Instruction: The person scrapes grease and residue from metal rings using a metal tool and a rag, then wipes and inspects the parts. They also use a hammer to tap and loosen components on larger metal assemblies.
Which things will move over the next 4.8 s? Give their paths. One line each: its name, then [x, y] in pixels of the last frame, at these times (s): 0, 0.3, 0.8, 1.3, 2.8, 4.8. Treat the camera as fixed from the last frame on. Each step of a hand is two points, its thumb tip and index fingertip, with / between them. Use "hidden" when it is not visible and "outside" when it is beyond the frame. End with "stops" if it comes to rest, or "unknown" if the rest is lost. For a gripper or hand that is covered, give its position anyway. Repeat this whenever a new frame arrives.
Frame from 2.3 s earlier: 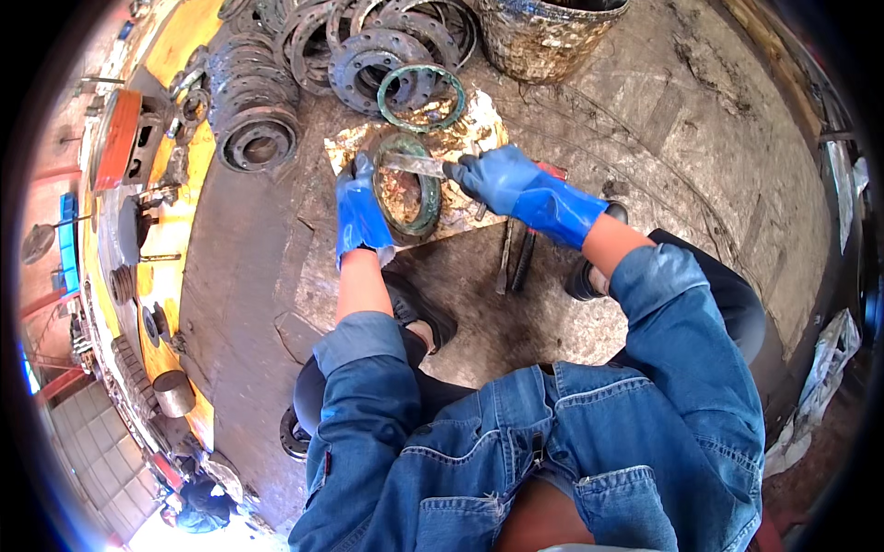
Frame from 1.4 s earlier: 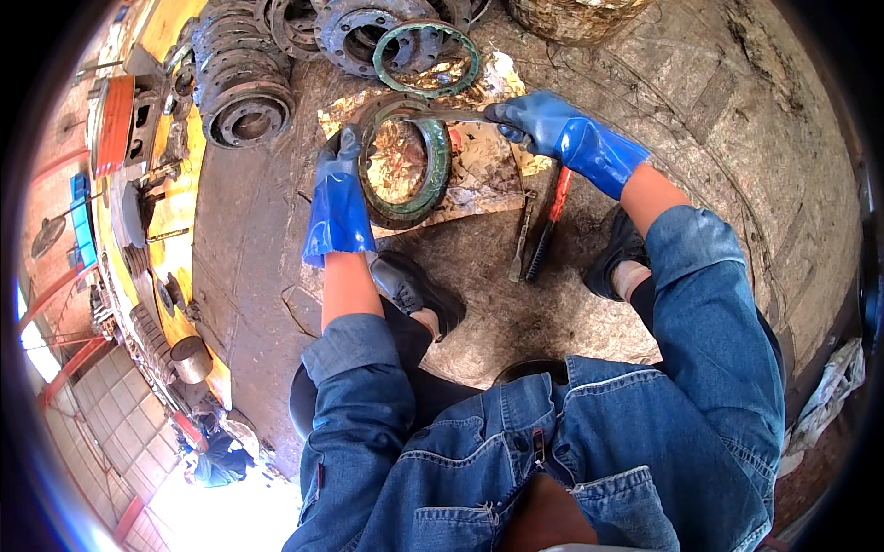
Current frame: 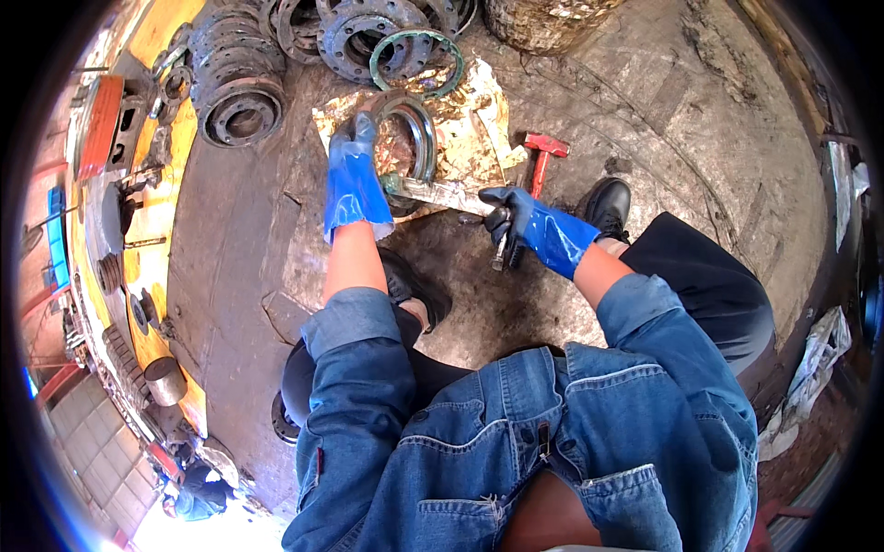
flat metal scraper: [442, 195] [481, 143] outside [470, 139] [460, 169] [467, 147]
left hand: [366, 115]/[362, 119] [375, 111]/[367, 114] [374, 108]/[369, 116] [367, 106]/[371, 105] [364, 103]/[365, 111] [369, 124]/[370, 93]
right hand: [484, 187]/[487, 196] [534, 157]/[514, 168] [642, 36]/[641, 18] [500, 136]/[491, 138] [484, 165]/[483, 174] [492, 167]/[491, 163]

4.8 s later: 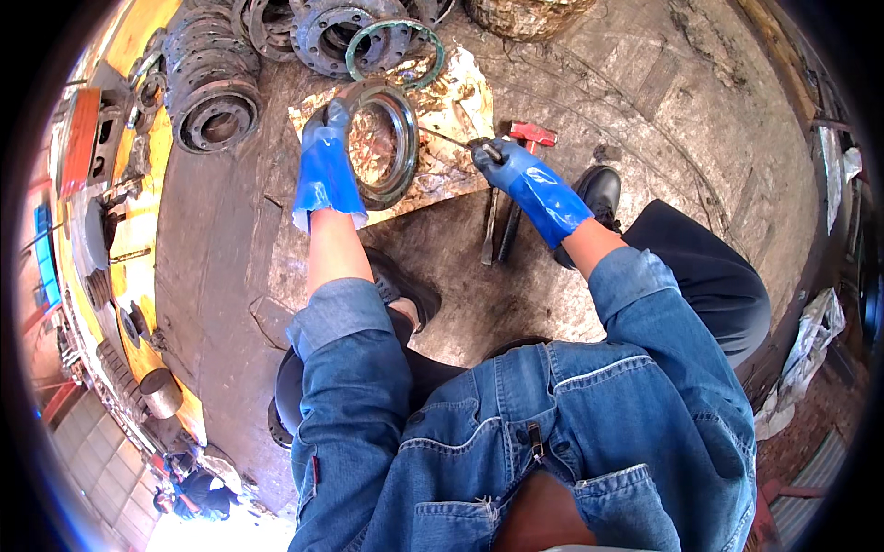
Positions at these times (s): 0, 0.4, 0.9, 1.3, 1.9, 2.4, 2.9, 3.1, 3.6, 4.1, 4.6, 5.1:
flat metal scraper: [449, 139] [446, 181] [430, 194] [445, 138] [428, 82] [395, 143] [421, 194] [521, 43] [466, 122] [426, 111] [370, 143] [393, 179]
left hand: [344, 123]/[343, 90] [335, 121]/[331, 96] [337, 117]/[333, 95] [336, 115]/[331, 97] [335, 112]/[331, 97] [332, 117]/[330, 106] [333, 116]/[332, 108] [334, 119]/[333, 113] [332, 121]/[334, 119] [326, 120]/[334, 122] [308, 120]/[324, 119] [313, 116]/[327, 115]
right hand: [476, 159]/[475, 155] [470, 183]/[474, 194] [456, 173]/[458, 188] [488, 126]/[488, 131] [466, 57]/[463, 64] [431, 154]/[432, 153] [455, 209]/[444, 195] [529, 76]/[526, 57] [499, 110]/[502, 122] [450, 119]/[448, 111] [417, 179]/[390, 154] [454, 200]/[423, 189]

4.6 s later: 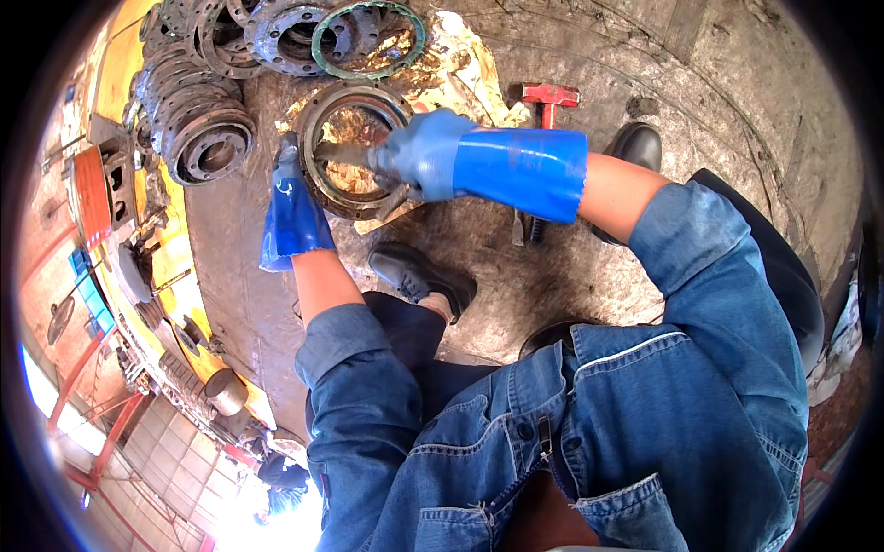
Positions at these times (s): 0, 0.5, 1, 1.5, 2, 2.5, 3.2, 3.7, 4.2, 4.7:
flat metal scraper: [351, 155] [386, 188] [383, 98] [353, 161] [412, 135] [372, 163] [447, 131] [437, 173] [447, 139] [426, 149]
left hand: [287, 138]/[308, 128] [290, 135]/[308, 125] [288, 144]/[306, 133] [290, 137]/[306, 130] [292, 133]/[306, 125] [296, 131]/[305, 122] [294, 122]/[305, 119] [301, 116]/[305, 117] stops
right hand: [412, 183]/[378, 160] [458, 200]/[423, 190] [398, 100]/[411, 98] [399, 189]/[384, 163] [438, 138]/[445, 135] [396, 175]/[390, 161] [477, 123]/[480, 128] [471, 149]/[469, 158] [478, 125]/[483, 135] [476, 128]/[473, 135]

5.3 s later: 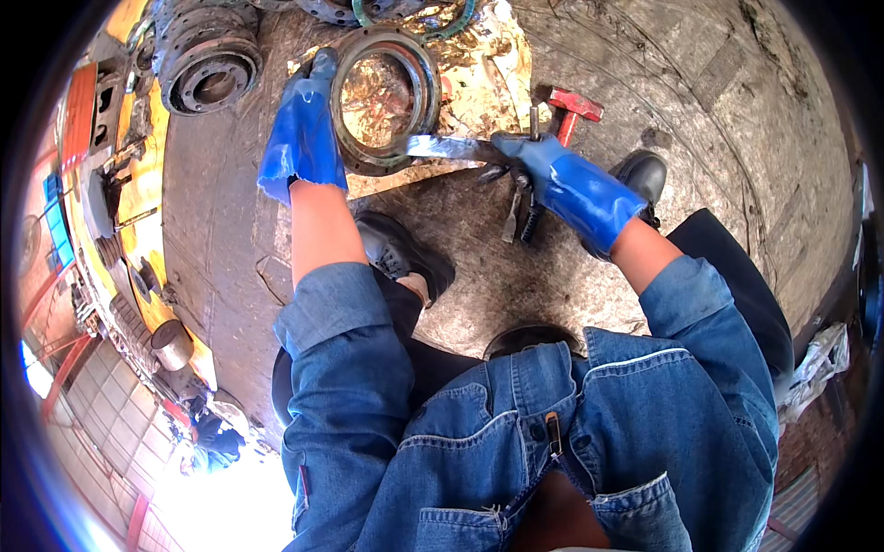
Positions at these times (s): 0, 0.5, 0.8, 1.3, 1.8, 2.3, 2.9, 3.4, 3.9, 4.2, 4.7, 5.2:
thick dark metal ring: [384, 102] [383, 102] [386, 105] [386, 109] [396, 114] [402, 116] [343, 179] [367, 379] [421, 408] [422, 400] [404, 420] [404, 420]
flat metal scraper: [456, 148] [467, 153] [445, 169] outside outside [618, 28] [590, 73] [551, 76] [551, 17] [546, 25] outside [774, 85]
left hand: [328, 56]/[331, 60] [335, 53]/[340, 58] [334, 55]/[343, 60] [346, 52]/[353, 57] [376, 70]/[371, 58] [386, 107]/[378, 104] [336, 168]/[335, 166] [380, 380]/[374, 368] [436, 415]/[421, 404] [432, 413]/[417, 402] [407, 416]/[376, 412] [269, 376]/[261, 368]
right hand: [498, 136]/[496, 136] [500, 151]/[502, 160] [492, 156]/[490, 162] outside/[635, 4] [716, 17]/[722, 13] [729, 165]/[702, 123] [689, 166]/[670, 105] [662, 100]/[655, 73] [655, 64]/[659, 52] [630, 64]/[635, 53] [697, 38]/[671, 23] unknown

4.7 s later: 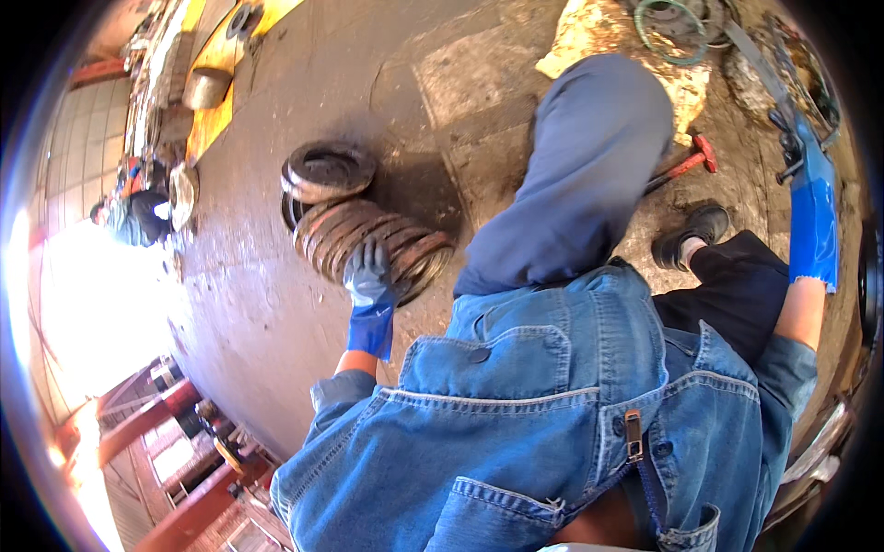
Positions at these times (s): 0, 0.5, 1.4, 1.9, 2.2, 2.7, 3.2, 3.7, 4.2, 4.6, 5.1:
flat metal scraper: [762, 75] [818, 129] [830, 150] [822, 128] [782, 71] [726, 30] [705, 22] [699, 26] [711, 56] [723, 43] [736, 45]
thin green metal ring: [671, 32] [671, 32] [663, 28] [653, 17] outside outside outside outside outside outside outside
left hand: [401, 276]/[381, 243] [370, 89]/[361, 85] [687, 33]/[694, 31] outside outside outside outside outside outside outside outside

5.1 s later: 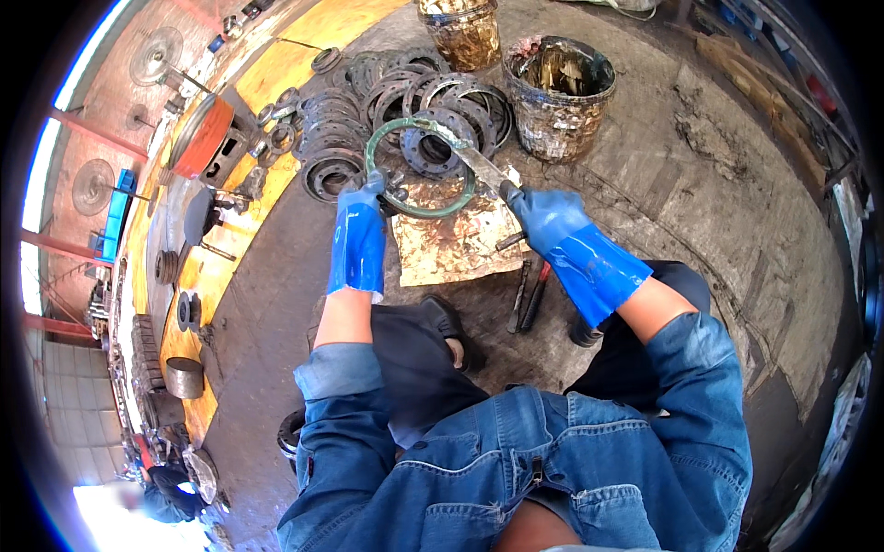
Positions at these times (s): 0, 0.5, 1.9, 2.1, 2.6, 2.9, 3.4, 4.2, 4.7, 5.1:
flat metal scraper: [478, 164] [492, 179] [475, 138] [551, 89] [603, 138] [484, 163] [463, 186] [517, 155] [521, 149] [519, 161]
thin green metal ring: [420, 167] [433, 195] [449, 230] [438, 191] [449, 184] [446, 188] [449, 209] [444, 203] [426, 168] [416, 152]
left hand: [377, 170]/[378, 167] [386, 188]/[393, 184] [447, 208]/[443, 210] [426, 197]/[419, 189] [422, 169]/[423, 170] [421, 172]/[425, 172] [422, 193]/[426, 187] [412, 178]/[418, 177] [371, 171]/[382, 160] [363, 156]/[367, 162]
right hand: [532, 210]/[516, 190] [556, 211]/[528, 191] [542, 175]/[519, 146] [569, 102]/[560, 109] [627, 136]/[618, 148] [558, 211]/[528, 178] [532, 222]/[509, 193] [559, 175]/[546, 158] [563, 148]/[560, 163] [557, 151]/[551, 159]

